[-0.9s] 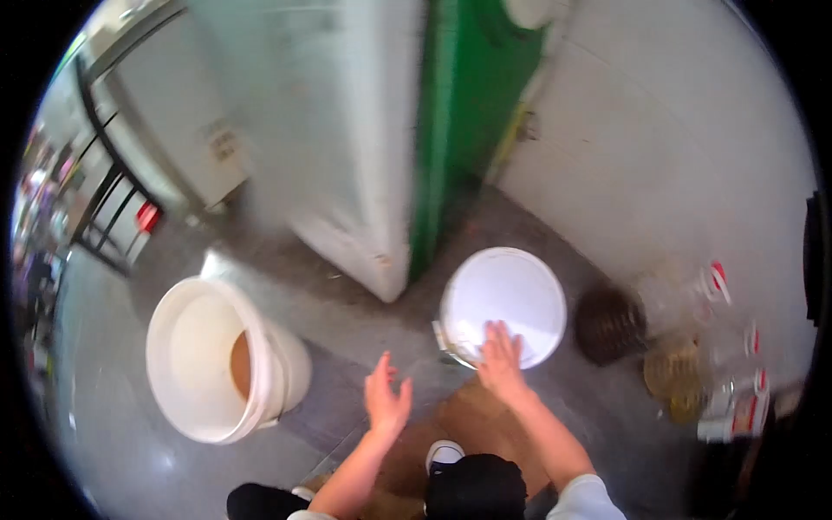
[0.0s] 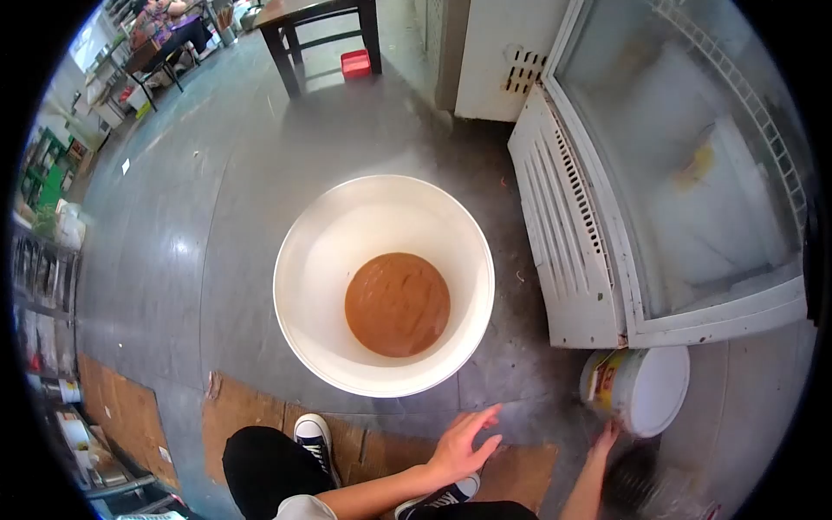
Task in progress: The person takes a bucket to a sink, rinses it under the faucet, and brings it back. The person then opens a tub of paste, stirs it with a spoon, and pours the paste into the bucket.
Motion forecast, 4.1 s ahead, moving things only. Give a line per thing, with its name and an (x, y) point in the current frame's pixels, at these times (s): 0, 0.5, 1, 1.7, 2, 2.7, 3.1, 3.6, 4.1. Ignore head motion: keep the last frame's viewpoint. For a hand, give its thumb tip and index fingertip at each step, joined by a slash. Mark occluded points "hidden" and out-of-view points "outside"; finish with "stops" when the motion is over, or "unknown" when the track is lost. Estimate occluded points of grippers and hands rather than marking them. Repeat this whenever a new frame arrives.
open white plastic bucket with brown paste: (385, 286) (381, 281) (410, 374) (496, 414) stops
left hand: (496, 439)/(497, 407) (485, 491)/(484, 456) outside/(455, 487) unknown
right hand: (605, 422)/(612, 419) (487, 327)/(458, 324) (568, 356)/(527, 370) (637, 423)/(607, 413) (664, 429)/(647, 404) (631, 445)/(614, 422) (608, 450)/(590, 428) stops

